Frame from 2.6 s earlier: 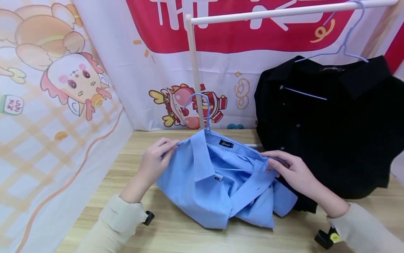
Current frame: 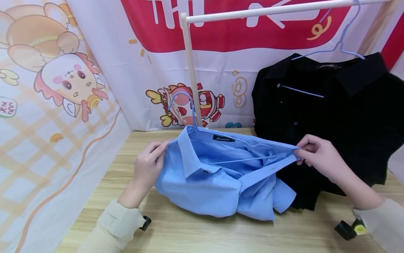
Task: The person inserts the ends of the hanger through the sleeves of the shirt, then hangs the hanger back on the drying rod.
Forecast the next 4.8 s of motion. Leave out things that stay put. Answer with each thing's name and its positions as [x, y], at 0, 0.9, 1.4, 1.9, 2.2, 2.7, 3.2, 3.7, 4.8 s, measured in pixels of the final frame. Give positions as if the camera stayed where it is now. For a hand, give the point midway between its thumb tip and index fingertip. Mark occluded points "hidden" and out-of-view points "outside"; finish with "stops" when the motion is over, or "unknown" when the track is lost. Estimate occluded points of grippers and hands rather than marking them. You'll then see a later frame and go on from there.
light blue collared shirt: [222, 174] [226, 172] [225, 179] [227, 178] [227, 179] [230, 184] [220, 177] stops
blue wire hanger: [197, 136] [200, 135] [207, 141] [199, 142] [204, 142] [212, 153] [196, 140] [200, 139] [193, 137]
left hand: [166, 144] [166, 142] [178, 150] [173, 151] [177, 152] [184, 160] [170, 150] stops
right hand: [292, 151] [304, 145] [289, 153] [297, 145] [292, 149] [285, 153] [265, 181] [257, 178] [256, 166]

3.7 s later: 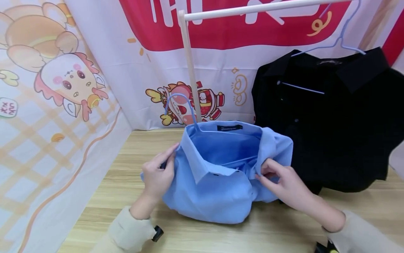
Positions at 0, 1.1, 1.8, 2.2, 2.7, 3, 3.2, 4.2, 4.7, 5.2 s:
light blue collared shirt: [222, 175] [220, 173] [224, 177] [222, 173] [222, 175] [221, 177] [223, 177] [227, 183] [229, 183] [227, 180]
blue wire hanger: [200, 138] [193, 136] [199, 140] [193, 135] [195, 135] [196, 137] [198, 138] [209, 146] [217, 143] [211, 140]
left hand: [173, 148] [171, 147] [176, 149] [172, 146] [176, 146] [176, 147] [178, 147] [184, 156] [184, 154] [178, 155]
right hand: [257, 175] [256, 164] [270, 141] [276, 146] [267, 156] [265, 158] [270, 152] [258, 147] [266, 144] [269, 140]

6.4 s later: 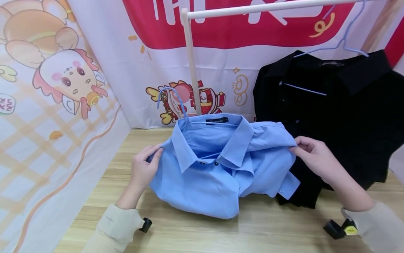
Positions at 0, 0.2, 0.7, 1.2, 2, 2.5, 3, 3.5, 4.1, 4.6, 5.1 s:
light blue collared shirt: [221, 167] [224, 166] [233, 166] [228, 178] [227, 179] [229, 182] [229, 179] [231, 183] [236, 180] stops
blue wire hanger: [190, 129] [188, 127] [190, 126] [205, 139] [205, 137] [211, 139] [201, 135] [207, 138] [216, 132] [218, 130] [222, 128]
left hand: [160, 147] [159, 146] [161, 145] [169, 150] [171, 151] [176, 152] [169, 152] [173, 153] [182, 144] [175, 142] [175, 149]
right hand: [287, 148] [296, 143] [313, 127] [286, 141] [262, 146] [251, 156] [264, 146] [268, 147] [276, 144] [278, 142] [281, 141]

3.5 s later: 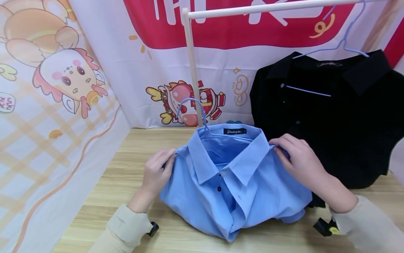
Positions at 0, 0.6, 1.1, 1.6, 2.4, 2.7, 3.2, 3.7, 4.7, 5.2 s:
light blue collared shirt: [231, 183] [235, 180] [235, 178] [237, 178] [241, 176] [245, 171] [251, 166] [257, 159] [271, 143] [277, 130]
blue wire hanger: [207, 138] [216, 133] [218, 130] [222, 128] [230, 126] [236, 119] [243, 111] [253, 101] [271, 83] [286, 67]
left hand: [173, 153] [182, 144] [175, 142] [175, 149] [182, 144] [185, 138] [186, 127] [187, 131] [200, 143] [201, 145]
right hand: [268, 147] [276, 144] [278, 143] [281, 142] [292, 142] [299, 134] [311, 129] [324, 121] [348, 108] [362, 95]

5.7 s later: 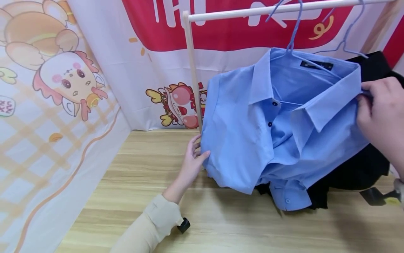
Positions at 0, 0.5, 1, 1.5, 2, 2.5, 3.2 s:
light blue collared shirt: [280, 125] [280, 119] [279, 114] [275, 119] [271, 123] stops
blue wire hanger: [288, 60] [288, 53] [288, 46] [280, 53] [272, 60] stops
right hand: [361, 89] [357, 82] [357, 78] [346, 82] [333, 88] [325, 90] [329, 91]

